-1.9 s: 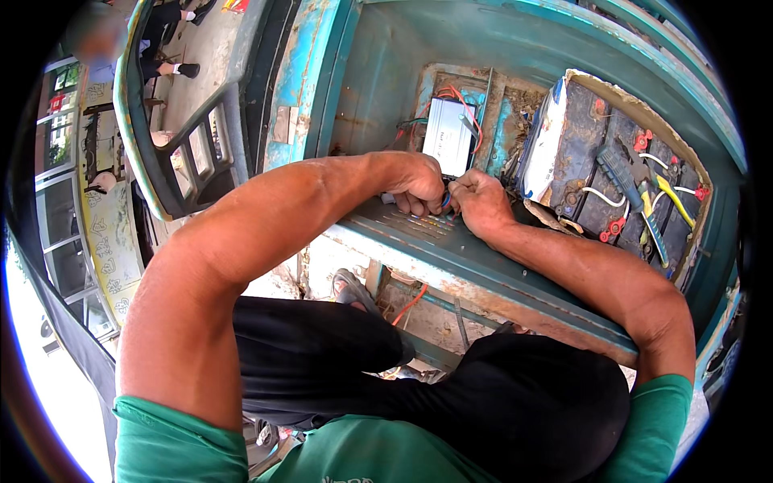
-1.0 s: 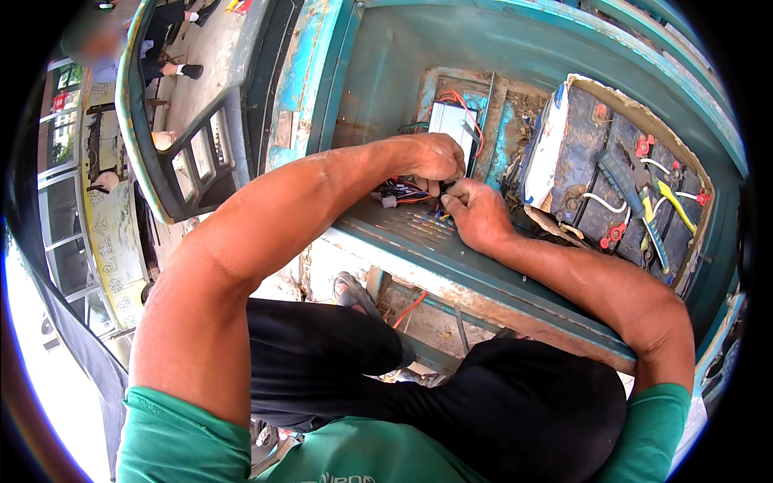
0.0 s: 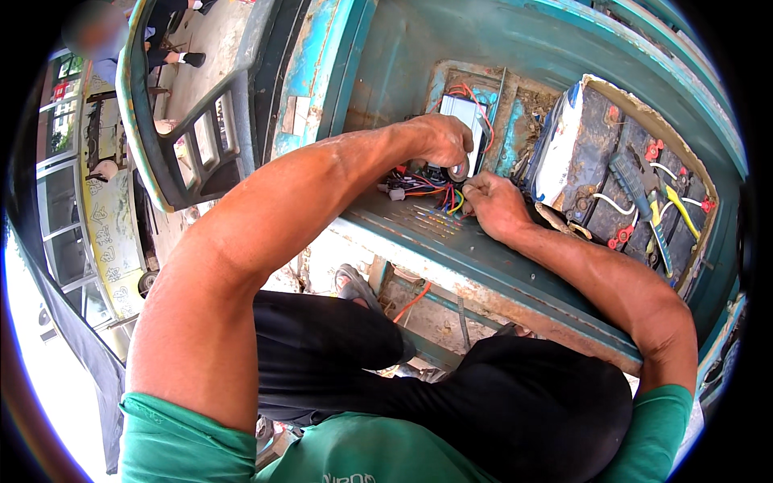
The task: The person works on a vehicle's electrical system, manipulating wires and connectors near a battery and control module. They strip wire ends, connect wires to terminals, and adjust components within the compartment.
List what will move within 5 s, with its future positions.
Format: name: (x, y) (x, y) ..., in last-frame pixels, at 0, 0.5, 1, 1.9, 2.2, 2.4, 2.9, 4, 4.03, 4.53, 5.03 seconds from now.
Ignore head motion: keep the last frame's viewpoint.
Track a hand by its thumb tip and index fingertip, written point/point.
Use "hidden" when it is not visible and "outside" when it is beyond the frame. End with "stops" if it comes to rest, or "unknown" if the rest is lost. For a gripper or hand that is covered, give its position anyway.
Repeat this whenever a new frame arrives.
black electrical tape roll: (458, 170) (457, 177) (453, 200) (455, 200) (461, 191) (463, 191) (460, 189) hidden hidden (461, 186) (448, 200)
bundle of multicolored wires: (453, 198) (455, 199) (464, 204) (465, 207) (458, 209) (458, 210) (451, 202) (455, 201) (456, 202) (456, 204) hidden
left hand: (458, 168)/(461, 152) (452, 180)/(456, 163) (441, 212)/(438, 179) (441, 210)/(434, 191) (452, 208)/(437, 183) (452, 206)/(441, 181) (455, 181)/(457, 176) (454, 187)/(444, 184) (454, 188)/(443, 186) (453, 189)/(442, 172) (432, 212)/(443, 185)

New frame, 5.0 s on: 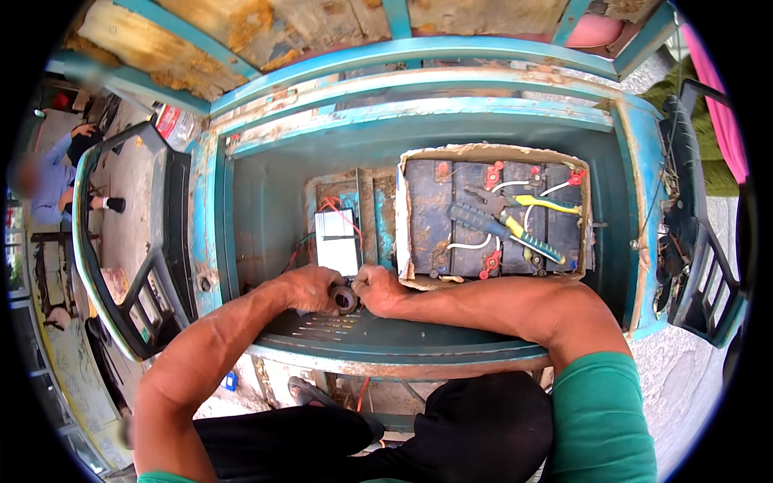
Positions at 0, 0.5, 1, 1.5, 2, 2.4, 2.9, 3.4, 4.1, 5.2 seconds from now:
black electrical tape roll: (344, 299) (345, 299) (348, 296) (351, 293) (352, 290) (351, 288) (354, 287) (352, 291) (356, 261) (349, 296)
left hand: (334, 315)/(338, 288) (338, 316)/(338, 296) (346, 314)/(340, 294) (352, 314)/(337, 287) (344, 309)/(340, 287) (350, 301)/(338, 284) (344, 294)/(339, 288) (340, 284)/(341, 282) (353, 264)/(358, 249) (345, 316)/(340, 291)
right hand: (353, 284)/(357, 285) (353, 289)/(356, 283) (355, 297)/(362, 290) (354, 297)/(362, 290) (353, 298)/(359, 285) (351, 293)/(359, 284) (357, 306)/(363, 302) (361, 305)/(364, 300) (355, 292)/(363, 289) (359, 297)/(361, 287)

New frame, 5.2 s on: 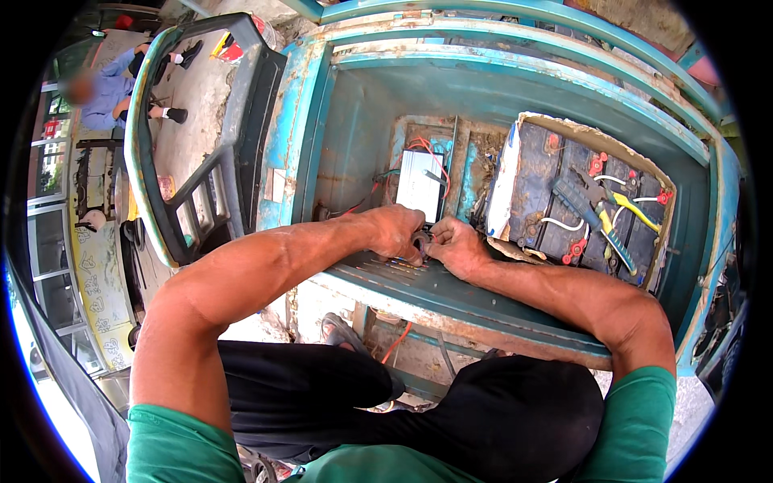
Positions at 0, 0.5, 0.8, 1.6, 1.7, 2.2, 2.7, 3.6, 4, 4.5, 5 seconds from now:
black electrical tape roll: (420, 243) (425, 239) (425, 246) (428, 242) (428, 242) (426, 244) (425, 242) (429, 243) (439, 223) (443, 220) (438, 216)
left hand: (412, 263)/(411, 235) (418, 261)/(420, 239) (411, 260)/(418, 238) (416, 259)/(425, 232) (415, 259)/(425, 232) (410, 258)/(426, 236) (411, 258)/(427, 239) (415, 256)/(430, 231) (418, 235)/(426, 220) stops
right hand: (428, 247)/(432, 237) (432, 248)/(434, 237) (429, 249)/(432, 237) (427, 260)/(434, 254) (427, 260)/(434, 254) (425, 262)/(435, 252) (429, 255)/(436, 250) (430, 242)/(430, 238) (443, 226)/(448, 215) (445, 217)/(441, 225) (433, 229)/(436, 221)

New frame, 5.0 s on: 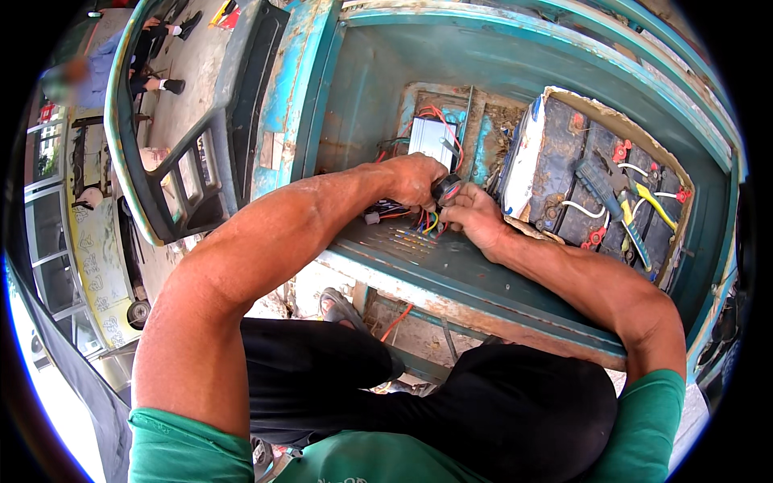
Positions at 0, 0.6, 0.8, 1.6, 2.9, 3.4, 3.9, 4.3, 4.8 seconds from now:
black electrical tape roll: (447, 190) (448, 189) (431, 199) (434, 219) (419, 213) (436, 209) (454, 199) (449, 191) (439, 214)
left hand: (427, 210)/(433, 197) (447, 198)/(443, 181) (438, 197)/(428, 194) (422, 234)/(426, 203) (414, 229)/(419, 205) (422, 222)/(418, 206) (428, 208)/(425, 204) stops
right hand: (441, 204)/(445, 196) (439, 211)/(442, 190) (442, 209)/(441, 203) (439, 219)/(438, 210) (415, 214)/(426, 213) (432, 213)/(437, 205) (454, 196)/(457, 191) (453, 190)/(446, 197) (442, 216)/(440, 199)

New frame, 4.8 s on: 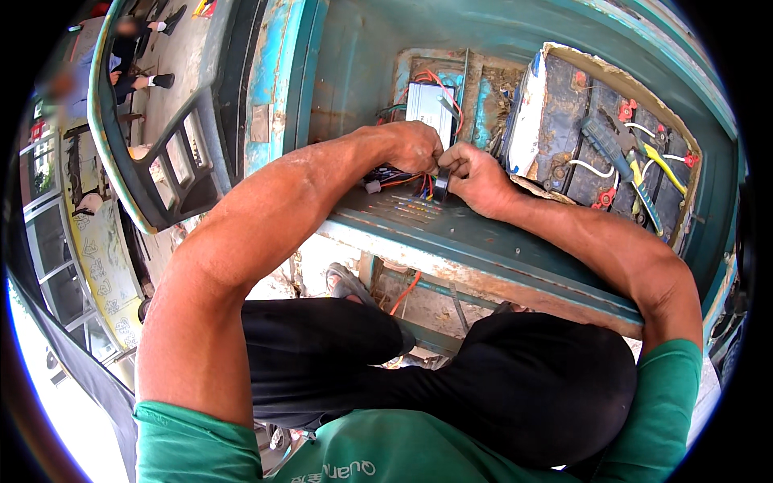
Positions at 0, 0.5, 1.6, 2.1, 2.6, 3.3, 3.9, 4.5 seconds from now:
black electrical tape roll: (442, 180) (442, 181) (446, 174) (459, 163) (467, 164) (435, 184) (438, 185) (448, 179)
left hand: (432, 171)/(427, 167) (441, 198)/(424, 175) (431, 188)/(425, 173) (433, 183)/(428, 175) (439, 173)/(429, 168) (435, 172)/(427, 167) (439, 185)/(428, 175) (434, 182)/(430, 174)
right hand: (445, 182)/(442, 165) (446, 188)/(453, 174) (450, 161)/(451, 172) (452, 156)/(460, 157) (456, 168)/(461, 151) (443, 190)/(449, 174) (429, 198)/(448, 173) (442, 197)/(453, 175)

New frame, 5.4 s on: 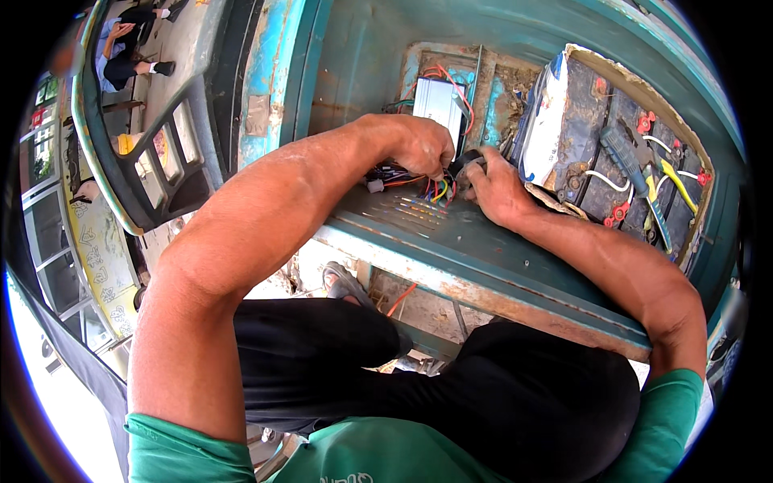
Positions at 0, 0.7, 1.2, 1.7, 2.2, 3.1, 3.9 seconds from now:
black electrical tape roll: (465, 164) (461, 167) (463, 177) (440, 177) (439, 188) (439, 183) (453, 177)
left hand: (436, 178)/(432, 171) (432, 177)/(431, 170) (455, 166)/(449, 154) (467, 170)/(456, 157) (437, 191)/(438, 176) (424, 199)/(433, 180) (431, 187)/(430, 176)
right hand: (470, 165)/(472, 162) (456, 181)/(455, 160) (451, 177)/(457, 158) (453, 178)/(454, 163) (451, 182)/(452, 184) (452, 187)/(454, 185) (452, 160)/(455, 177)

